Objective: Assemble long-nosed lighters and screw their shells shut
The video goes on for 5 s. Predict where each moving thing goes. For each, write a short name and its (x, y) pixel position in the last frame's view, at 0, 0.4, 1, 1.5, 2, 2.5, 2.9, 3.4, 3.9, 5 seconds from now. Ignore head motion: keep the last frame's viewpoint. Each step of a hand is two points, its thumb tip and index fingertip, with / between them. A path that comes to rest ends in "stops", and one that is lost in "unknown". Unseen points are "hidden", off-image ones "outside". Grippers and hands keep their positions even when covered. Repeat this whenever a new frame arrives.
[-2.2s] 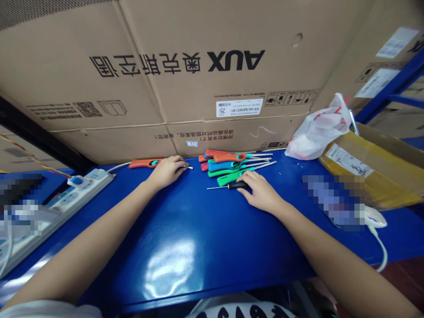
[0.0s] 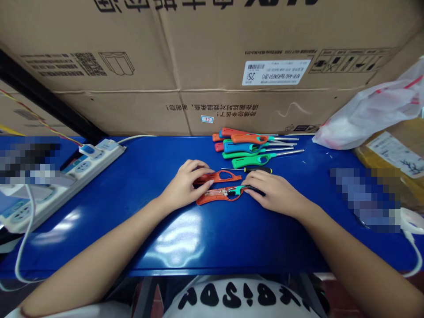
orange lighter shell half: (217, 196) (222, 199) (226, 203) stops
metal lighter nozzle with wires: (249, 187) (261, 194) (259, 190) (262, 193) (269, 190) (269, 189) (268, 190) (279, 193) (278, 194) (274, 196)
teal lighter trigger: (237, 191) (243, 196) (243, 191) (243, 190) (244, 187) (243, 189) (244, 188) hidden hidden (254, 181)
clear lighter gas tank: (215, 192) (219, 196) (221, 199) (226, 194) (222, 191) (224, 190) (220, 192) (226, 193) (227, 197) (220, 192)
left hand: (212, 181)/(216, 173) (217, 206)/(219, 196) (219, 210)/(225, 201) (221, 199)/(227, 195) (220, 198)/(222, 191) (221, 214)/(220, 210) (222, 195)/(223, 189) (224, 197)/(229, 191) (225, 201)/(230, 197) (221, 208)/(220, 195)
right hand: (246, 190)/(241, 189) (253, 197)/(247, 193) (251, 186)/(248, 190) (253, 196)/(251, 195) (264, 191)/(266, 192) (261, 189)/(261, 189) (260, 192)/(258, 189) (240, 195)/(239, 195) (241, 198)/(243, 202) (265, 188)/(261, 182)

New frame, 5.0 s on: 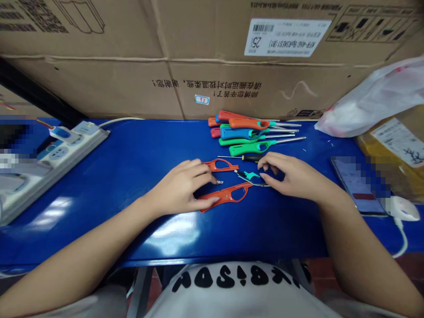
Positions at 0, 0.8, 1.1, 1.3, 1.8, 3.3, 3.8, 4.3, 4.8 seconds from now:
orange lighter shell half: (215, 165) (215, 165) (215, 165) (215, 165) (215, 165) (222, 206) (230, 203) stops
orange lighter shell half: (225, 195) (223, 199) (223, 196) (223, 196) (229, 194) (223, 183) (223, 182) (221, 181) (227, 173)
metal lighter nozzle with wires: (272, 185) (279, 189) (270, 181) (265, 187) (260, 189) (266, 179) (266, 178) (267, 172) (272, 184)
clear lighter gas tank: (216, 182) (218, 182) (218, 182) (218, 182) (218, 182) (218, 182) (212, 168) stops
left hand: (217, 198)/(215, 185) (214, 206)/(218, 197) (217, 209)/(216, 194) (217, 206)/(219, 193) (220, 194)/(224, 193) (203, 219)/(213, 208) (205, 172)/(214, 164) (209, 177)/(215, 165) (217, 186)/(223, 176)
right hand: (263, 177)/(259, 171) (269, 195)/(269, 191) (262, 185)/(264, 183) (255, 195)/(257, 193) (251, 189)/(250, 190) (248, 184)/(246, 185) (260, 179)/(257, 174) (262, 174)/(261, 174) (266, 187)/(263, 184)

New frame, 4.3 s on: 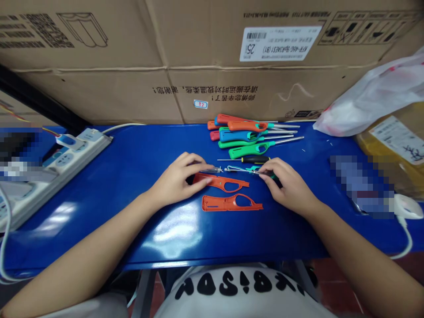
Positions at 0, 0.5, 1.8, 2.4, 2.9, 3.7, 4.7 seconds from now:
orange lighter shell half: (230, 204) (230, 204) (228, 185) stops
orange lighter shell half: (221, 183) (226, 175) (218, 169) stops
metal lighter nozzle with wires: (266, 173) (271, 185) (258, 189) stops
clear lighter gas tank: (211, 170) (212, 168) (209, 161) stops
left hand: (209, 180)/(215, 167) (217, 188)/(223, 178) (214, 196)/(223, 187) (220, 190)/(223, 189) (218, 190)/(228, 190) (220, 188)/(228, 186) (222, 187)/(226, 184)
right hand: (261, 175)/(260, 175) (266, 187)/(263, 185) (257, 190)/(249, 187) (258, 193)/(250, 190) (255, 194)/(251, 192) (256, 192)/(252, 189) (258, 193)/(250, 192)

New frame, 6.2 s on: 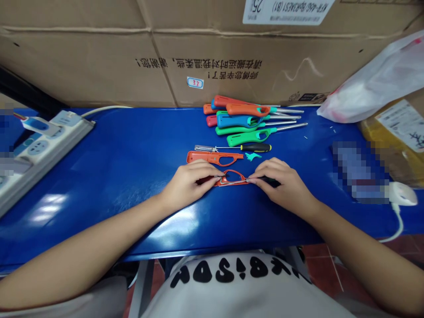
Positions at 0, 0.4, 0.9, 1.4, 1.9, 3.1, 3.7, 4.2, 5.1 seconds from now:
orange lighter shell half: (228, 179) (228, 179) (227, 179) (226, 179) (226, 178) (225, 180) (223, 182) (222, 182) (216, 184)
metal lighter nozzle with wires: (260, 180) (264, 179) (285, 174) stops
teal lighter trigger: (252, 156) (252, 156) (252, 157) (247, 163) (246, 167) (234, 174) (229, 178) stops
assembled orange long-nosed lighter: (248, 110) (248, 110) (255, 111) (271, 113) stops
left hand: (220, 179)/(226, 178) (218, 180)/(226, 179) (218, 179)/(227, 176) (216, 180)/(225, 177) (217, 180)/(224, 176) (218, 182)/(226, 178) (218, 182)/(226, 180) (217, 181)/(227, 183) (218, 190)/(231, 172)
right hand: (252, 179)/(250, 182) (250, 177)/(253, 182) (258, 160)/(260, 155) (250, 164)/(253, 161) (241, 172)/(235, 167) (235, 175)/(236, 174) (230, 178)/(228, 177) (231, 178)/(227, 177) (231, 177)/(230, 173)

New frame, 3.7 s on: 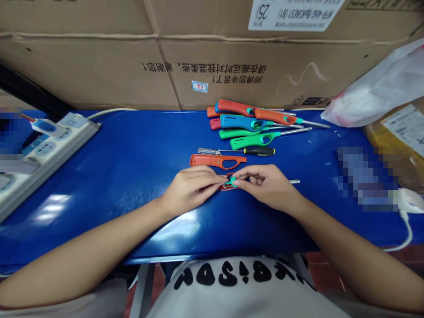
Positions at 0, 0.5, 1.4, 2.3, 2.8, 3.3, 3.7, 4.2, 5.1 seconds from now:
metal lighter nozzle with wires: (290, 182) (290, 182) (290, 182) (290, 182) (290, 182) (290, 182) (290, 182) (255, 175) (282, 171)
left hand: (222, 186)/(229, 184) (220, 185)/(230, 186) (221, 194)/(234, 176) (221, 192)/(232, 177) (222, 193)/(231, 176) (222, 193)/(231, 181) stops
right hand: (233, 182)/(230, 180) (234, 181)/(230, 181) (234, 181)/(233, 176) (234, 180)/(231, 178) (233, 179)/(231, 178) (234, 178)/(230, 179) (244, 179)/(235, 172) (248, 186)/(241, 184) (245, 188)/(242, 190)

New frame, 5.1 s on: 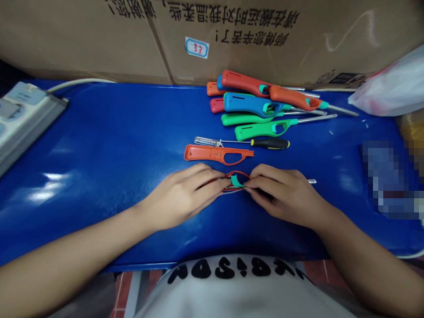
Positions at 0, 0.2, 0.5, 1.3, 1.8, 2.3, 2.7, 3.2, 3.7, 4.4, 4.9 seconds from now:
left hand: (220, 195)/(233, 185) (220, 194)/(232, 187) (222, 192)/(235, 187) (224, 189)/(229, 187) (225, 194)/(231, 188) (222, 191)/(232, 179) (224, 193)/(227, 180) (218, 187)/(223, 176) (217, 187)/(223, 176) (217, 185)/(223, 176) (218, 181)/(225, 157)
right hand: (251, 189)/(246, 191) (252, 187)/(247, 188) (251, 187)/(247, 188) (249, 188)/(246, 188) (249, 189)/(245, 190) (246, 197)/(235, 183) (253, 189)/(238, 179) (249, 190)/(238, 184) (250, 191)/(233, 180) (255, 190)/(238, 176) (262, 178)/(250, 166)

